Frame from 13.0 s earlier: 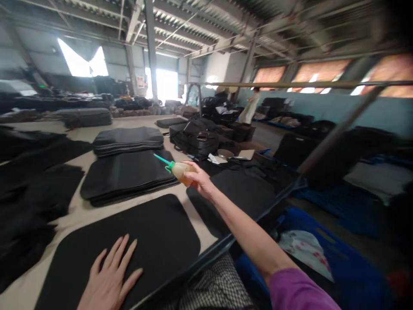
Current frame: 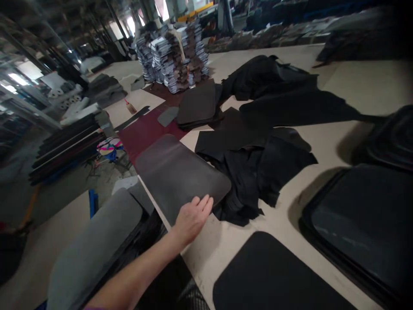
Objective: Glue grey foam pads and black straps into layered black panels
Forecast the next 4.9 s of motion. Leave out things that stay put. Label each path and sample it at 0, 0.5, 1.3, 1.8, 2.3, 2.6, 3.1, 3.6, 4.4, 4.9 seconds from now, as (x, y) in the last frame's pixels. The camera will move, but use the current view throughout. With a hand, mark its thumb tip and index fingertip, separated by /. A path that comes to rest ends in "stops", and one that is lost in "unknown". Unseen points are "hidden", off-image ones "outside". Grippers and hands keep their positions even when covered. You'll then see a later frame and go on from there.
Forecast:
glue bottle with green nozzle: hidden hidden hidden outside outside (315, 297) outside outside (351, 309) outside
left hand: (205, 211)/(212, 199) (239, 281)/(241, 258) outside outside outside outside outside outside outside outside

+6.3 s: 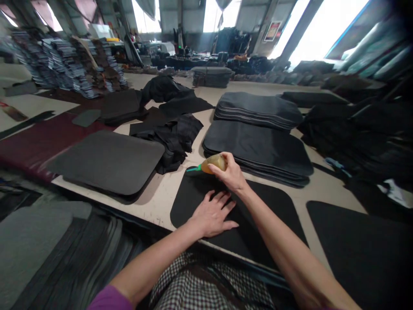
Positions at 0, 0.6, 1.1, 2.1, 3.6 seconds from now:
glue bottle with green nozzle: (214, 164) (204, 185) (209, 168) (343, 205) (298, 266)
left hand: (240, 225)/(236, 202) (238, 226)/(234, 204) (240, 225)/(236, 202) (239, 225)/(241, 205) (236, 214)/(236, 196)
right hand: (209, 165)/(217, 156) (202, 194)/(202, 176) (205, 173)/(210, 160) (329, 206)/(346, 194) (296, 268)/(297, 247)

